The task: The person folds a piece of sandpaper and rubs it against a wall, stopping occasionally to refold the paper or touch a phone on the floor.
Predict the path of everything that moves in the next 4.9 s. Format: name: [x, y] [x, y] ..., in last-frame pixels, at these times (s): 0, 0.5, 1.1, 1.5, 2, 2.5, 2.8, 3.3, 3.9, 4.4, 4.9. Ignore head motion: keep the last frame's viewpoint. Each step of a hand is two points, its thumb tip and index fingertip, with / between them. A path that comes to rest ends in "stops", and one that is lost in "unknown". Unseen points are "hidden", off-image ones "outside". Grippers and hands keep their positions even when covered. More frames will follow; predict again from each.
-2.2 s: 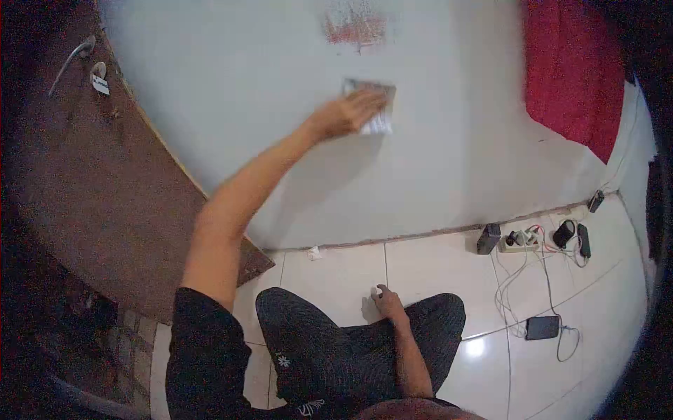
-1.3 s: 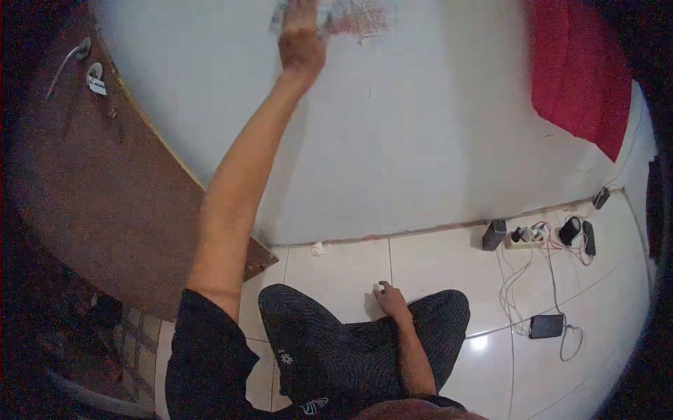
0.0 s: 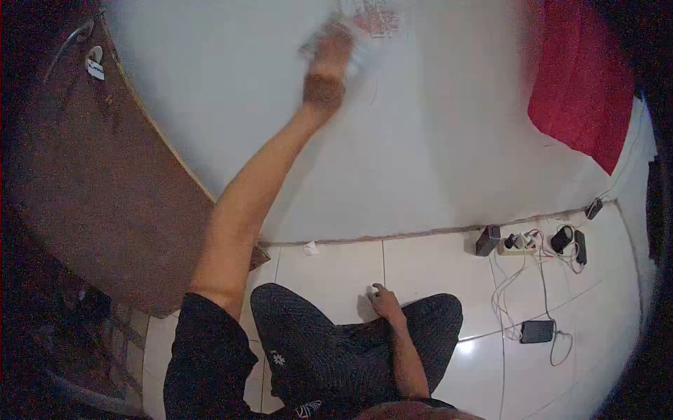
folded sandpaper: [336, 46] [278, 16] [280, 2] [365, 108] [369, 119] [359, 65] [354, 64] [365, 122] [372, 120] [352, 48] [306, 11]
left hand: [345, 68]/[356, 43] [305, 23]/outside [306, 11]/outside [354, 111]/[374, 103] [356, 121]/[381, 111] [347, 77]/[367, 57] [342, 72]/[360, 57] [357, 124]/[377, 112] [361, 123]/[385, 111] [341, 60]/[359, 41] [323, 26]/[329, 0]

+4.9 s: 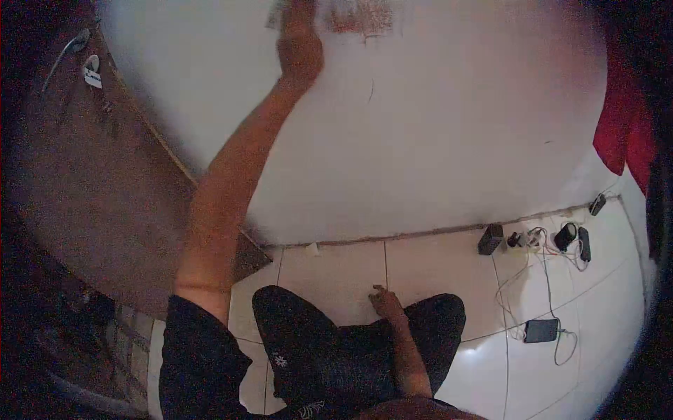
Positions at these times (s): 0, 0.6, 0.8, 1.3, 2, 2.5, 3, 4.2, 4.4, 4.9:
folded sandpaper: [297, 15] [280, 10] [371, 115] [317, 17] [361, 85] [308, 11] [280, 2] [357, 75] [289, 9] [339, 56]
left hand: [315, 28]/[319, 2] [297, 19]/outside [359, 119]/[382, 103] [327, 33]/[335, 7] [352, 94]/[367, 73] [321, 29]/[331, 3] [298, 19]/outside [349, 84]/[368, 68] [303, 22]/outside [330, 66]/[348, 48]

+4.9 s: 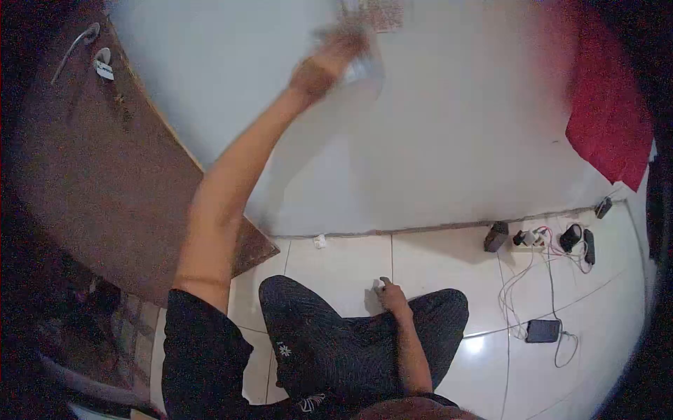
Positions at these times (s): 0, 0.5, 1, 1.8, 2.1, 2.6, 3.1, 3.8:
folded sandpaper: [349, 52] [378, 116] [382, 99] [389, 259] [381, 273] stops
small white object: [381, 285] [380, 284] [381, 286] [421, 293] [518, 353] [525, 346] stops
left hand: [340, 62]/[358, 45] [369, 110]/[389, 103] [372, 96]/[389, 83] [378, 260]/[394, 250] [378, 277]/[382, 271] [379, 283]/[389, 277] stops
right hand: [376, 286]/[382, 276] [376, 286]/[383, 277] [376, 287]/[383, 278] [421, 291]/[425, 279] [517, 345]/[530, 338] [523, 345]/[540, 331] stops

